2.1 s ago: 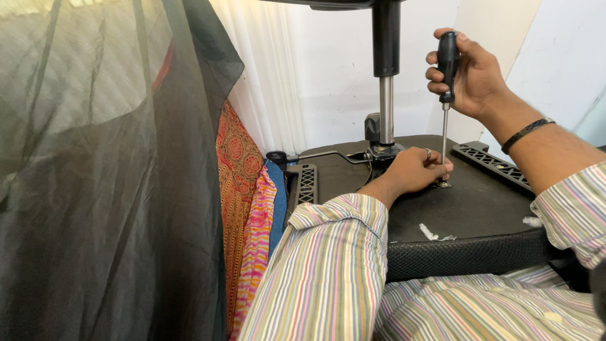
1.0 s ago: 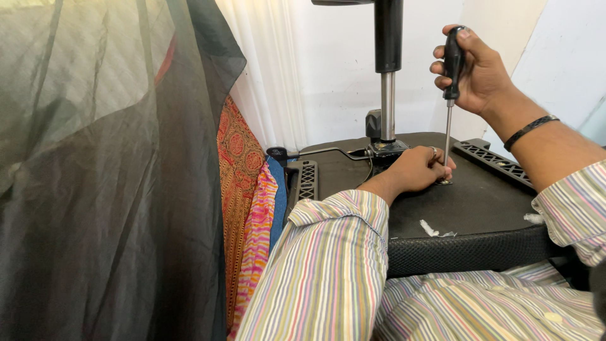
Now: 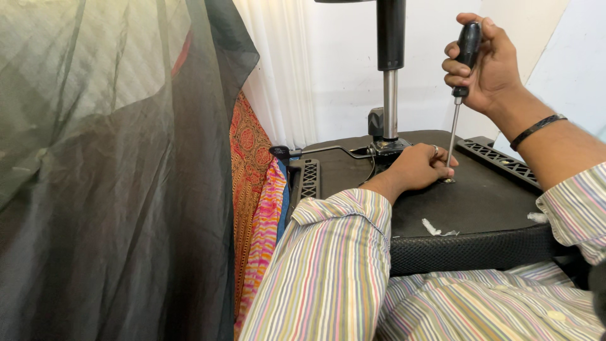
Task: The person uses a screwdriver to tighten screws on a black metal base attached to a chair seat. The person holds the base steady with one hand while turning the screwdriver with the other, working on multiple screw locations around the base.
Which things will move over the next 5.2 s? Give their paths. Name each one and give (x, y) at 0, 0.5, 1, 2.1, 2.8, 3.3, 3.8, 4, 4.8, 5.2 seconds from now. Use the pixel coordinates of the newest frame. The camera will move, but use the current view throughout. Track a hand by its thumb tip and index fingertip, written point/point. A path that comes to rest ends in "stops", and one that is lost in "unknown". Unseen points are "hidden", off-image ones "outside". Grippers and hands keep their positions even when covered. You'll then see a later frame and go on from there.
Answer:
black-handled screwdriver: (460, 90) (469, 91) (465, 90) (463, 95) (458, 92) (458, 92) (458, 92) (457, 94) (462, 72) (424, 72)
left hand: (452, 173)/(452, 165) (455, 172)/(455, 168) (459, 158)/(452, 170) (460, 169)/(454, 173) (456, 168)/(451, 173) (457, 166)/(446, 177) (458, 167)/(448, 177) (458, 166)/(450, 175) (440, 143)/(417, 152) (399, 140)/(398, 147)
right hand: (484, 22)/(464, 27) (494, 26)/(480, 22) (492, 20)/(474, 29) (475, 21)/(459, 42) (464, 25)/(454, 39) (459, 22)/(458, 41) (459, 24)/(454, 47) (456, 26)/(457, 52) (481, 2)/(463, 31) (450, 9)/(435, 25)

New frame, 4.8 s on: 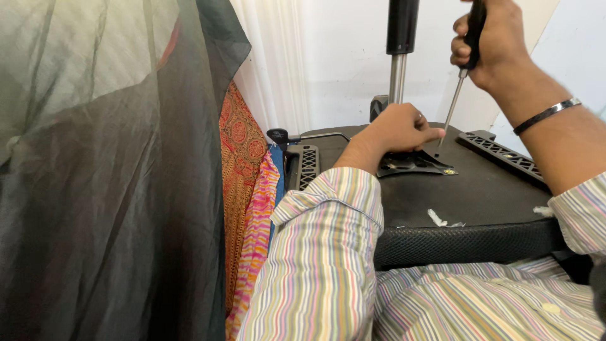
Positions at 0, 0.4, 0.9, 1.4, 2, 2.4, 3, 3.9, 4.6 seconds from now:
black-handled screwdriver: (468, 63) (428, 62) (400, 71) (385, 79) (373, 84) (381, 83) (389, 85) (380, 84) (371, 79)
left hand: (443, 136)/(418, 145) (400, 132)/(399, 139) (390, 141)/(384, 147) (381, 150)/(375, 153) (371, 154)/(373, 154) (382, 153)/(376, 158) (380, 162)/(383, 159) (374, 160)/(379, 157) (374, 151)/(377, 149)
right hand: outside/(470, 19) outside/(440, 12) (415, 13)/(400, 23) (401, 22)/(379, 20) (383, 17)/(374, 35) (394, 16)/(391, 25) (412, 24)/(398, 17) (396, 22)/(393, 15) (368, 27)/(367, 10)

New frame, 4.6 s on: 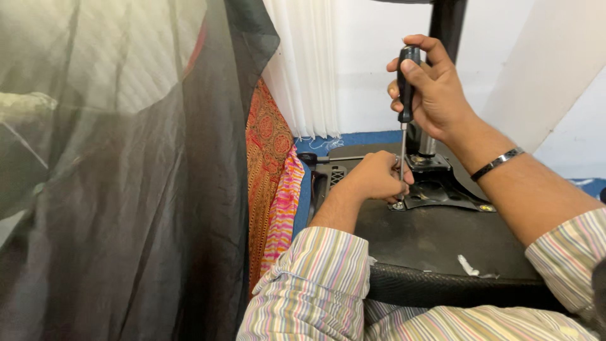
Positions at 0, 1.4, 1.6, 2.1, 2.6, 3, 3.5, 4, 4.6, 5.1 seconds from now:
black-handled screwdriver: (405, 114) (416, 102) (414, 106) (406, 96) (415, 89) (417, 92) (416, 88) (416, 93) (420, 95) (419, 98)
left hand: (402, 185)/(405, 182) (405, 177)/(404, 169) (404, 175)/(406, 170) (421, 120)/(417, 116) (428, 86)/(441, 80) (437, 85)/(451, 77) (399, 156)/(414, 148) (401, 180)/(389, 174) (399, 185)/(396, 179) (401, 187)/(392, 181)
right hand: (406, 60)/(405, 39) (436, 48)/(420, 44) (425, 54)/(422, 46) (427, 45)/(413, 36) (431, 40)/(421, 26) (429, 43)/(421, 26) (436, 36)/(421, 38) (421, 39)/(422, 42) (449, 37)/(424, 51) (429, 39)/(427, 32)

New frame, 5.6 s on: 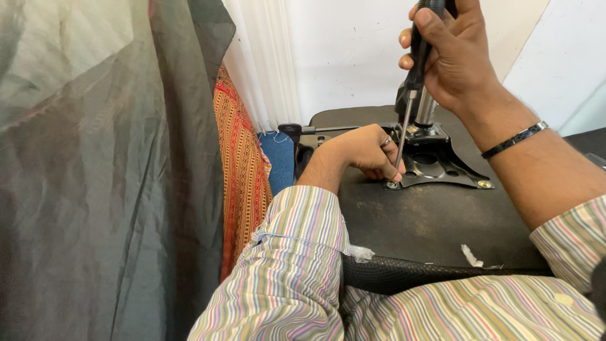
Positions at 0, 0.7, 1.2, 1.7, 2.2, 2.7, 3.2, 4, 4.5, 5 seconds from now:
black-handled screwdriver: (415, 81) (412, 79) (419, 80) (401, 82) (403, 85) (412, 85) (410, 87) (416, 88) (420, 87) (408, 87)
left hand: (397, 179)/(390, 174) (399, 177)/(395, 171) (400, 179)/(398, 171) (392, 178)/(380, 170) (393, 180)/(379, 176) (418, 141)/(409, 144) (408, 145)/(414, 133) (419, 146)/(416, 131) (397, 183)/(406, 173) (399, 186)/(404, 178)
right hand: (426, 14)/outside (440, 7)/(420, 12) (451, 8)/(435, 6) (414, 12)/(410, 11) (409, 14)/outside (426, 15)/outside (421, 19)/(423, 11) (442, 8)/outside (451, 14)/outside (420, 15)/(429, 0)

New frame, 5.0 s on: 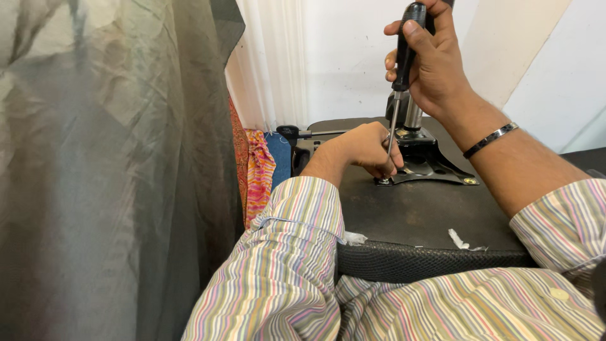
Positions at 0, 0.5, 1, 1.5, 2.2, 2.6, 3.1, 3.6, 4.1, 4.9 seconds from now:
black-handled screwdriver: (401, 83) (399, 84) (404, 85) (404, 85) (415, 85) (426, 86) (418, 85) (402, 84) (398, 85) (415, 86)
left hand: (391, 172)/(396, 166) (394, 170)/(397, 165) (399, 170)/(396, 166) (400, 160)/(405, 153) (404, 158)/(403, 156) (405, 160)/(408, 156) (405, 161)/(412, 154) (400, 158)/(405, 154) (397, 157)/(401, 155) (403, 160)/(409, 158)
right hand: (410, 23)/(418, 12) (413, 24)/(416, 7) (427, 30)/(420, 5) (423, 30)/(417, 9) (438, 17)/(426, 5) (423, 27)/(435, 15) (434, 26)/(432, 12) (426, 30)/(410, 3) (412, 44)/(404, 5) (421, 35)/(435, 13)

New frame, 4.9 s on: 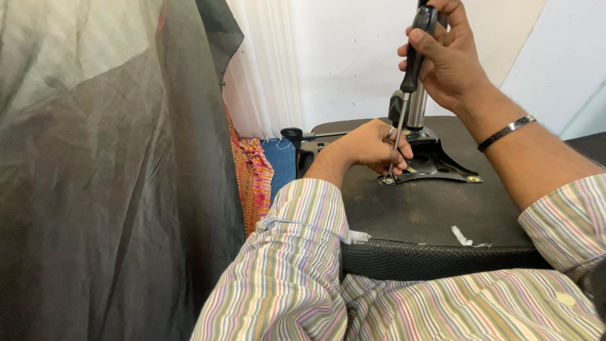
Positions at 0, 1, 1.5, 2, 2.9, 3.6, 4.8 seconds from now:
right hand: (414, 34)/(428, 12) (422, 23)/(422, 7) (426, 31)/(421, 10) (416, 34)/(418, 12) (412, 29)/(422, 13) (435, 23)/(407, 26) (457, 15)/(434, 12)

